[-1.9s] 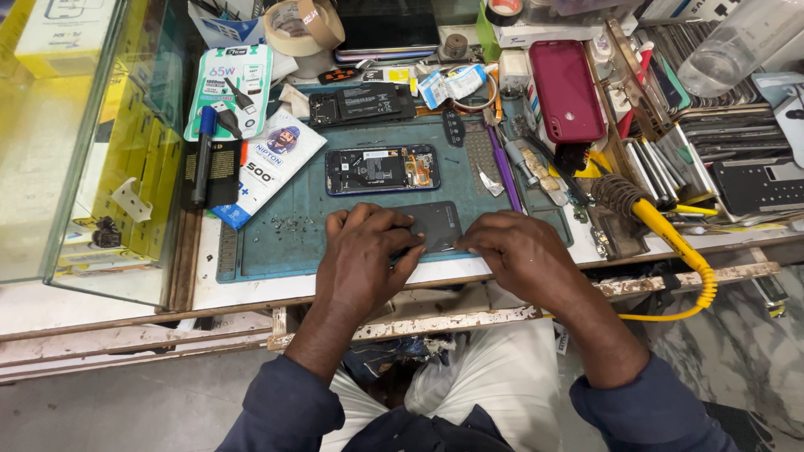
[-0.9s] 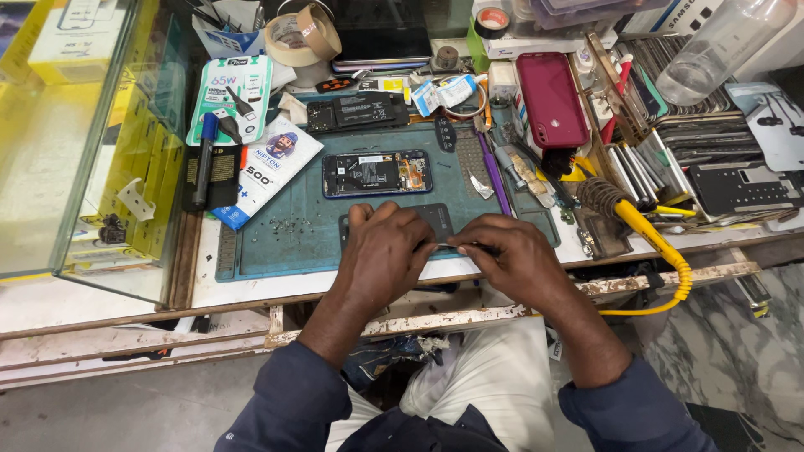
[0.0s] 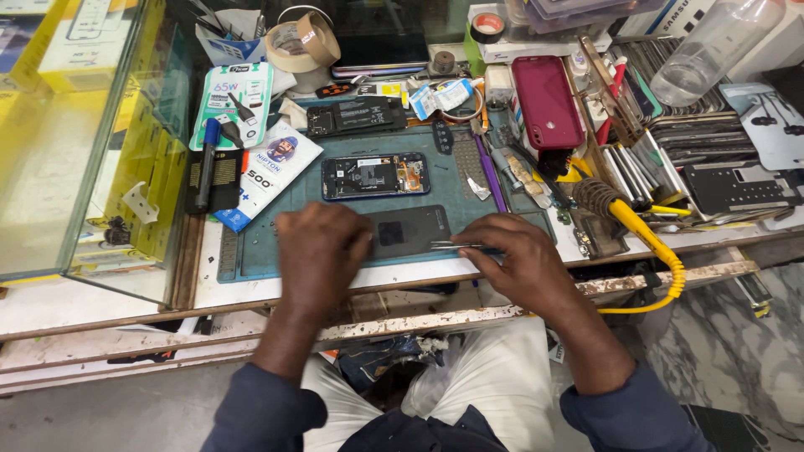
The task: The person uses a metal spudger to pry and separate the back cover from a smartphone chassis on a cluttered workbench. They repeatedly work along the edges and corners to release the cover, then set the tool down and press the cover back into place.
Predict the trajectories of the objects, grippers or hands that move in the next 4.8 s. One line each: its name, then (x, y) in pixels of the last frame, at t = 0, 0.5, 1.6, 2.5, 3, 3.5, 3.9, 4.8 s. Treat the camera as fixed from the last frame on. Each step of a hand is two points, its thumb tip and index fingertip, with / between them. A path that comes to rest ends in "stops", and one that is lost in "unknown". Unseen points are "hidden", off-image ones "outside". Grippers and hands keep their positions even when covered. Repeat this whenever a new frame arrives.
thin metal spudger: (472, 246) (446, 245) (452, 242) (439, 227) (481, 247) (475, 244) stops
left hand: (366, 236)/(366, 233) (362, 245)/(363, 232) (382, 247)/(382, 236) (304, 228)/(308, 225) (352, 244)/(352, 228) (404, 263)/(406, 244) (404, 263)/(405, 245) (428, 254)/(421, 241)
right hand: (464, 253)/(461, 240) (445, 249)/(432, 239) (448, 247)/(438, 237) (439, 233)/(430, 220) (481, 255)/(468, 240) (478, 251)/(463, 239) (472, 249)/(459, 239) (473, 244)/(463, 235)

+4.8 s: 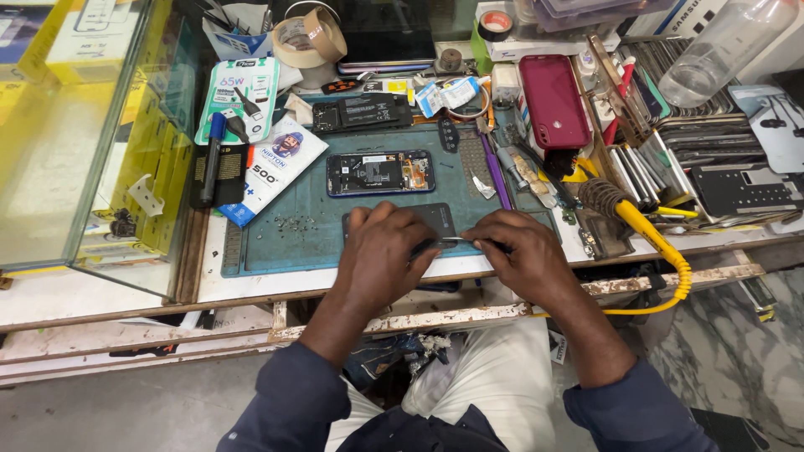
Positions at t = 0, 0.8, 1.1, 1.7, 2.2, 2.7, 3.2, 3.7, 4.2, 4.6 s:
thin metal spudger: (479, 241) (496, 243) (498, 245) (488, 246) (484, 247) (491, 247) (487, 249) (481, 251) (493, 241) (491, 241)
left hand: (435, 254)/(427, 240) (449, 244)/(446, 230) (426, 236)/(421, 231) (415, 275)/(408, 252) (415, 277)/(416, 249) (409, 267)/(418, 255) (411, 266)/(420, 252) (411, 265)/(421, 253) (415, 264)/(423, 238) (417, 264)/(422, 234)
right hand: (479, 244)/(469, 234) (496, 249)/(486, 234) (493, 251)/(485, 237) (486, 250)/(475, 242) (485, 250)/(474, 242) (491, 252)/(482, 241) (489, 255)/(477, 246) (487, 260)/(471, 249) (492, 249)/(481, 234) (494, 245)/(481, 235)

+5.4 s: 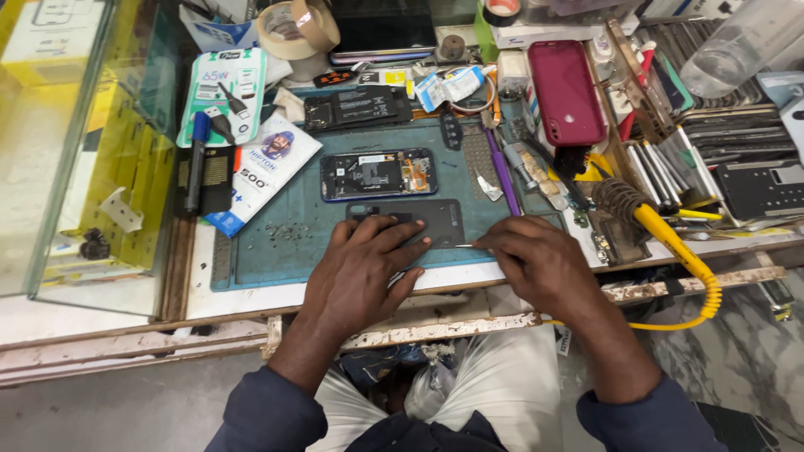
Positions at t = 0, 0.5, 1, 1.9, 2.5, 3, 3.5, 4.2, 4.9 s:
thin metal spudger: (494, 247) (491, 248) (489, 248) (483, 248) (483, 249) (489, 254) (500, 250) (485, 252) (476, 251)
left hand: (417, 273)/(424, 242) (417, 271)/(425, 240) (416, 273)/(424, 242) (417, 272)/(424, 240) (449, 260)/(449, 239) (439, 257)/(431, 256) (339, 255)/(353, 231) (345, 259)/(351, 241) (345, 260)/(351, 241)
right hand: (493, 250)/(481, 242) (493, 254)/(478, 243) (489, 250)/(475, 243) (489, 255)/(470, 243) (488, 251)/(476, 240) (487, 261)/(473, 245) (495, 254)/(487, 244) (483, 257)/(475, 247) (475, 258)/(466, 247)

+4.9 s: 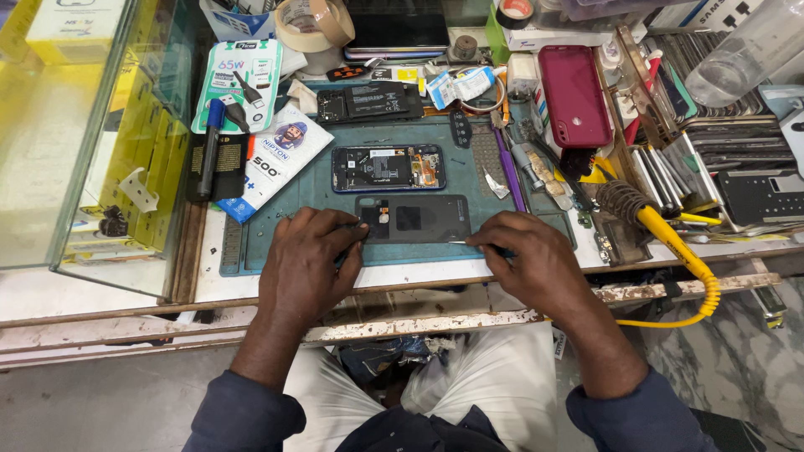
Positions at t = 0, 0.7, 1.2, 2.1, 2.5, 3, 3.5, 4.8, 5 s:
thin metal spudger: (486, 245) (463, 246) (464, 243) (445, 242) (436, 244) (458, 239) (447, 243) (403, 244) (420, 242)
left hand: (356, 249)/(362, 230) (355, 248)/(360, 232) (355, 247)/(358, 232) (355, 248)/(358, 233) (354, 248)/(358, 234) (353, 248)/(356, 235) (352, 248)/(356, 234) (337, 258)/(354, 234) (339, 258)/(354, 234)
right hand: (485, 252)/(476, 241) (462, 251)/(454, 241) (463, 251)/(453, 242) (445, 247)/(435, 240) (433, 247)/(421, 240) (457, 249)/(445, 235) (445, 250)/(434, 240) (405, 252)/(393, 244) (419, 251)/(409, 239)

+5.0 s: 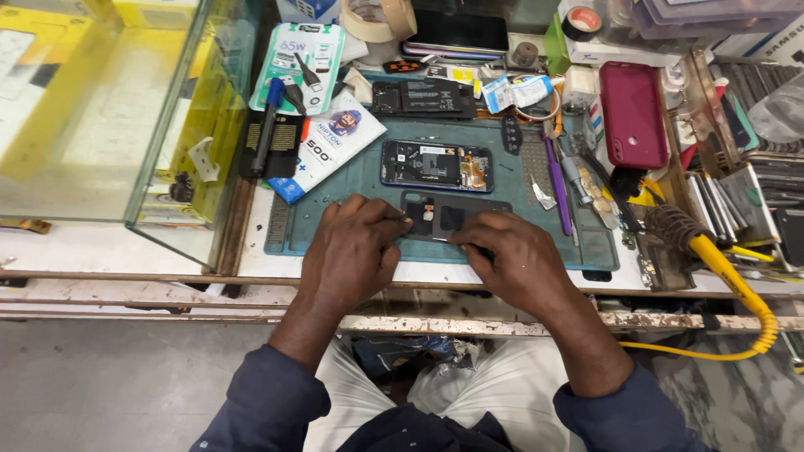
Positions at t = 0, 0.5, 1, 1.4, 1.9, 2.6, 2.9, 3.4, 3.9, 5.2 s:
thin metal spudger: (469, 244) (450, 243) (433, 242) (436, 244) (513, 251) (557, 246) (578, 257) (626, 271) (563, 285) (546, 286)
left hand: (387, 249)/(404, 228) (384, 248)/(403, 227) (383, 247)/(402, 227) (385, 248)/(403, 226) (387, 249)/(407, 234) (503, 294)/(502, 232) (503, 309)/(507, 218) (493, 302)/(505, 220) (489, 297)/(505, 234) (489, 295)/(503, 235)
right hand: (467, 252)/(458, 239) (449, 252)/(439, 243) (432, 247)/(419, 239) (437, 254)/(423, 245) (506, 257)/(500, 239) (547, 245)/(544, 230) (579, 235)/(571, 214) (587, 255)/(587, 228) (533, 256)/(542, 250) (522, 256)/(531, 254)

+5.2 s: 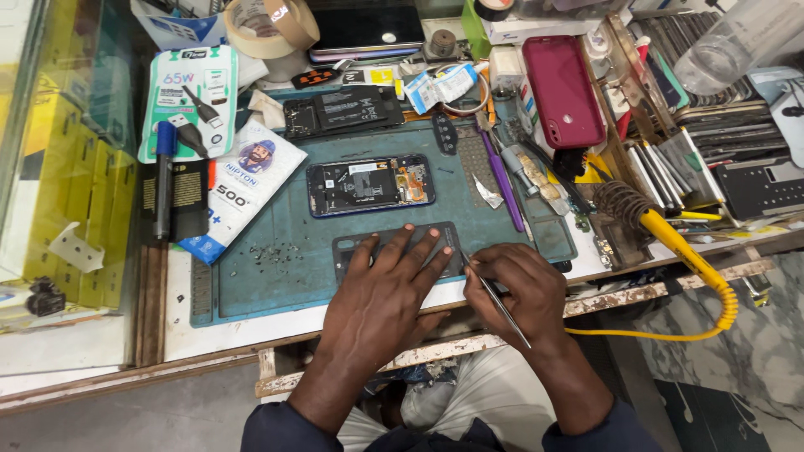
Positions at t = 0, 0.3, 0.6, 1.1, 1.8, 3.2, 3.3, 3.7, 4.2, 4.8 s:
thin metal spudger: (496, 300) (487, 288) (501, 301) (496, 296) (501, 299) (497, 297) (496, 293) (518, 287) (519, 290) (527, 290)
left hand: (442, 318)/(445, 250) (441, 319)/(445, 251) (444, 321)/(446, 252) (443, 321)/(445, 252) (440, 322)/(445, 252) (437, 324)/(444, 251) (436, 324)/(443, 251) (455, 261)/(444, 250) (461, 234)/(458, 231) (452, 238)/(459, 234)
right hand: (467, 272)/(476, 269) (466, 259)/(472, 257) (472, 273)/(484, 271) (468, 270)/(480, 270) (468, 272)/(481, 270) (468, 269)/(478, 266) (468, 266)/(478, 262) (488, 255)/(499, 251) (488, 260)/(500, 255) (497, 259)/(507, 256)

